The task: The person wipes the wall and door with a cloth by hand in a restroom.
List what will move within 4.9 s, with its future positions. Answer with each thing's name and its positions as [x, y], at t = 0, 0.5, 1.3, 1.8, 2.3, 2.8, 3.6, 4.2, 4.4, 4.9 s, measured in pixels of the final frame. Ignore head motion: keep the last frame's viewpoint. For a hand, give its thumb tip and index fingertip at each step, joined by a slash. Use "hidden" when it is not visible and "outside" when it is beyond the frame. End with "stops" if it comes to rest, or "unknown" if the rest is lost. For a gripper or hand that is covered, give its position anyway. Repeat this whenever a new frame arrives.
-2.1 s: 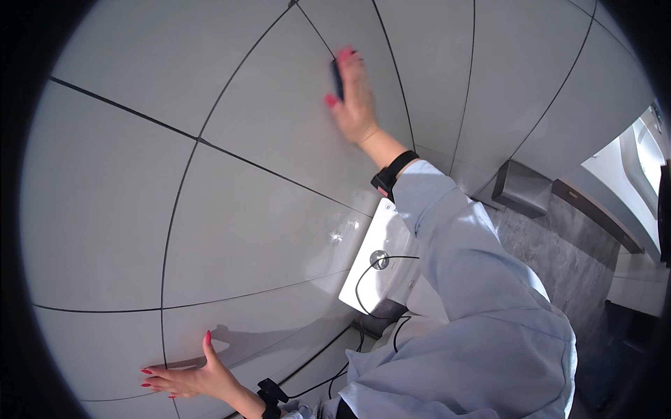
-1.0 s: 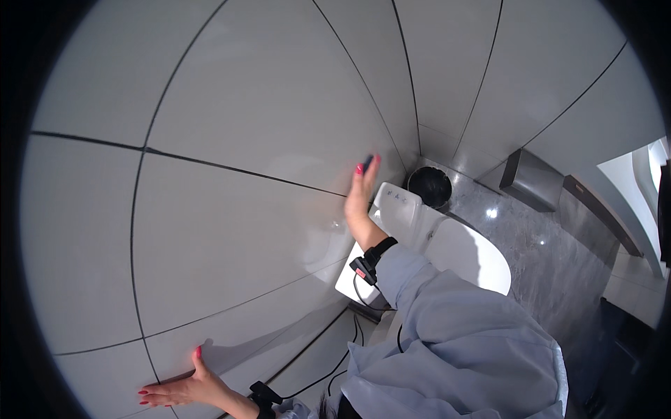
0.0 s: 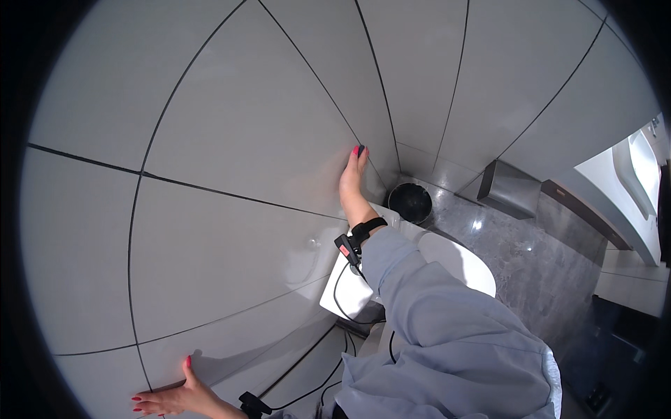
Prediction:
dark blue folded cloth: [361, 152] [254, 46] outside hidden hidden hidden hidden hidden hidden [184, 377]
left hand: [180, 353]/[133, 397] [186, 350]/[140, 394] [199, 346]/[144, 389] [198, 342]/[143, 384] unknown
right hand: [354, 144]/[366, 144] [212, 57]/[278, 14] [190, 11]/outside unknown

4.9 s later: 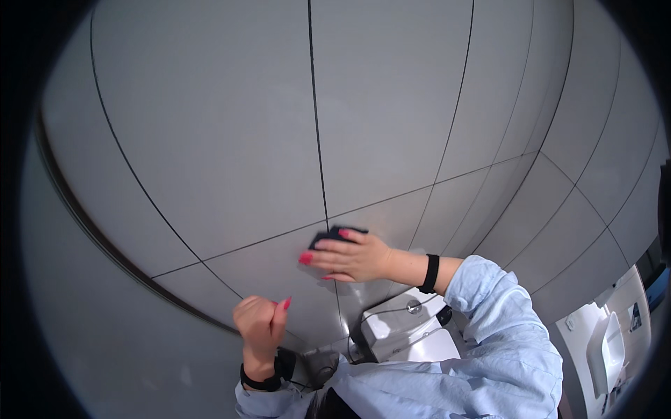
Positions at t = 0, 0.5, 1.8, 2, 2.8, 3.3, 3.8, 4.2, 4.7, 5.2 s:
dark blue folded cloth: [335, 238] [443, 73] [480, 214] [468, 238] [252, 312] [107, 193] [178, 273] [108, 208] [121, 228] [95, 197]
left hand: [279, 300]/[271, 319] [269, 284]/[261, 306] [236, 305]/[227, 292] [239, 317]/[220, 305] outside unknown
right hand: [330, 276]/[307, 258] [426, 107]/[438, 54] [489, 208]/[493, 204] [481, 240]/[477, 229] [253, 290]/[234, 300] [102, 226]/[87, 182] [172, 304]/[168, 253] [95, 249]/[93, 176] [113, 269]/[107, 200] [95, 237]/[89, 168]

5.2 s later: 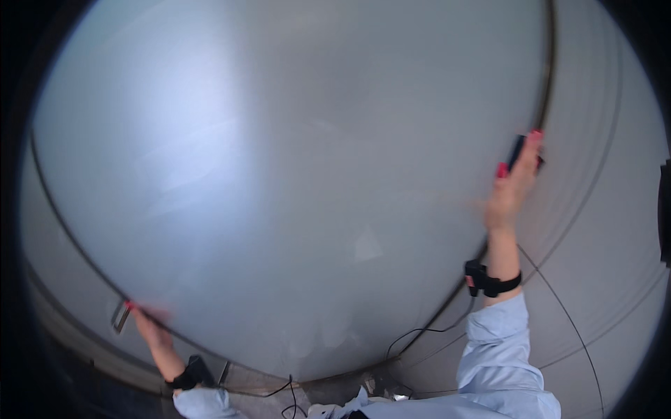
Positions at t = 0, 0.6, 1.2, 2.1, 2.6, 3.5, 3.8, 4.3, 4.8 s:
dark blue folded cloth: [523, 155] [535, 124] [452, 60] [517, 113] [485, 124] [502, 163] [543, 161] [302, 218] [278, 239]
left hand: [133, 304]/[143, 300] [155, 289]/[211, 295] [293, 241]/[320, 214] [256, 283]/[305, 282] [228, 284]/[276, 285] [208, 295]/[275, 288] [222, 285]/[276, 285] [215, 285]/[259, 276] [196, 285]/[224, 262]
right hand: [500, 168]/[531, 136] [505, 122]/[546, 102] [334, 105]/[422, 7] [423, 130]/[510, 71] [409, 134]/[487, 73] [464, 172]/[513, 134] [541, 153]/[558, 138] [238, 282]/[265, 202] [235, 297]/[223, 236]

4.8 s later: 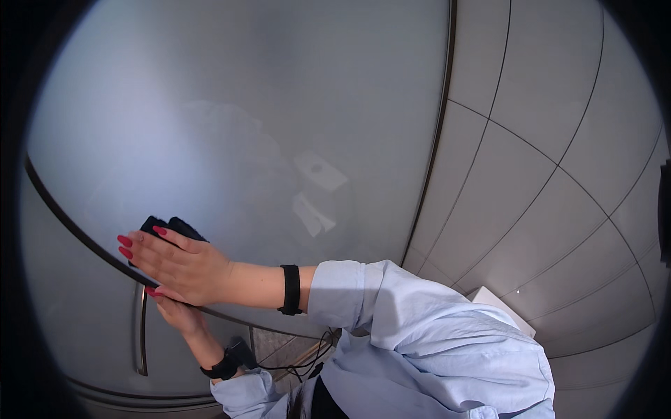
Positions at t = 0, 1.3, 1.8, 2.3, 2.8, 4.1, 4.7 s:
dark blue folded cloth: [166, 239] [361, 115] [433, 92] [429, 111] [394, 134] [182, 272] [187, 286]
left hand: [148, 294]/[161, 269] [368, 190]/[339, 164] [366, 216]/[347, 188] [327, 256]/[299, 238] [321, 265]/[293, 250] [213, 336]/[210, 302] [216, 350]/[185, 333]
right hand: [158, 286]/[133, 251] [353, 142]/[346, 116] [422, 100]/[435, 74] [421, 116]/[438, 95] [381, 143]/[405, 112] [178, 316]/[158, 280] [192, 333]/[169, 302]

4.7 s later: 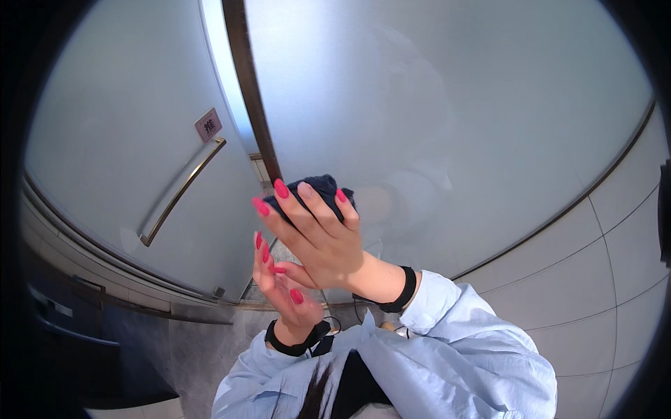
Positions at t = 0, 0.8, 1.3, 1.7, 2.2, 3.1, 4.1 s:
dark blue folded cloth: [311, 201] [308, 204] [433, 201] [422, 206] [363, 237] [312, 242] [411, 208]
left hand: [292, 291]/[257, 249] [349, 204]/[290, 172] [458, 194]/[418, 176] [444, 213]/[448, 188] [384, 235]/[337, 233] [335, 243]/[289, 232] [431, 218]/[407, 191]
right hand: [277, 258]/[270, 206] [468, 254]/[479, 229] [531, 241]/[549, 225] [510, 235]/[531, 218] [505, 231]/[532, 219] [509, 230]/[535, 218] [502, 231]/[530, 218]

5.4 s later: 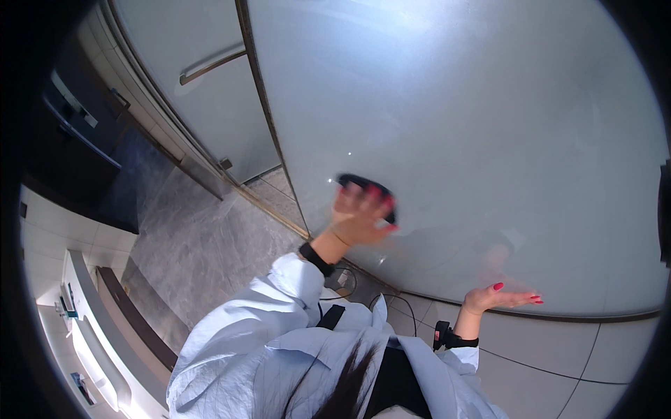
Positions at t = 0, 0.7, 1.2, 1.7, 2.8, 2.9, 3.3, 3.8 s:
dark blue folded cloth: [367, 196] [465, 245] [506, 265] [512, 271] [571, 309] [554, 310] [521, 310] [374, 203]
left hand: [393, 222]/[388, 192] [479, 281]/[495, 251] [469, 321]/[508, 306] [383, 230]/[417, 211] [368, 123]/[337, 51] [377, 134]/[349, 55] [376, 121]/[343, 44] [386, 121]/[354, 44]
right hand: [502, 282]/[538, 293] [492, 282]/[531, 294] [472, 274]/[505, 272] [492, 246]/[528, 247] [562, 302]/[586, 309] [547, 304]/[569, 309] [517, 306]/[533, 313] [358, 215]/[349, 192]

